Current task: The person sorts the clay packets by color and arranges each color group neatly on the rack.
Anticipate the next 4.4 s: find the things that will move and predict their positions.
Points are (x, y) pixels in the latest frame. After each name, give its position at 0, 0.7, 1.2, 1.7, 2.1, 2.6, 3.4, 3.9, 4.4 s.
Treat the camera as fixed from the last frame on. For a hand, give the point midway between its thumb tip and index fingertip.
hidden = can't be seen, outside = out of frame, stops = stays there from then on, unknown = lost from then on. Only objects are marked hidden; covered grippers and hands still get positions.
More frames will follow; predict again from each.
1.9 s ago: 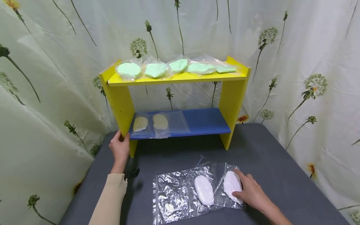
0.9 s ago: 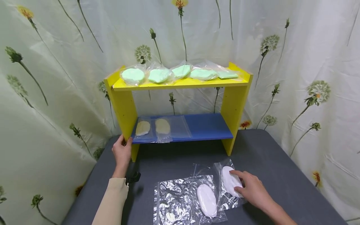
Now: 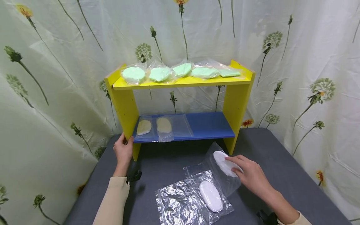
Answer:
white clay packet in clear bag: (224, 164) (220, 154) (217, 145) (214, 132) (213, 122) (214, 116) (215, 124) stops
right hand: (229, 166) (226, 159) (225, 150) (221, 139) (218, 130) (216, 121) (217, 130) (219, 133) (219, 133)

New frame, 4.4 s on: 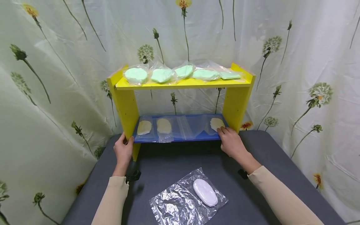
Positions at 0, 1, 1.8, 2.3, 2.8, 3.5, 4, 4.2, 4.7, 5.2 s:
white clay packet in clear bag: (205, 193) (205, 193) (204, 191) (203, 191) (201, 189) (194, 182) (189, 172) (187, 168) (183, 147) (180, 126)
right hand: (219, 134) (212, 159) (202, 194) (202, 193) (201, 191) (196, 183) (192, 175) (190, 170) (186, 150) (184, 128)

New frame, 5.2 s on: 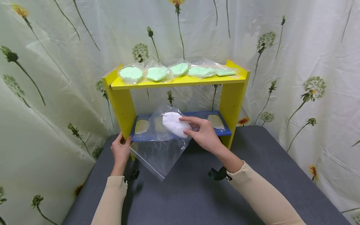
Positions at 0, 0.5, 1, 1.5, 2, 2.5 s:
white clay packet in clear bag: (176, 124) (179, 115) (183, 116) (186, 123) stops
right hand: (180, 126) (183, 116) (185, 118) (185, 125) (185, 127) (187, 125)

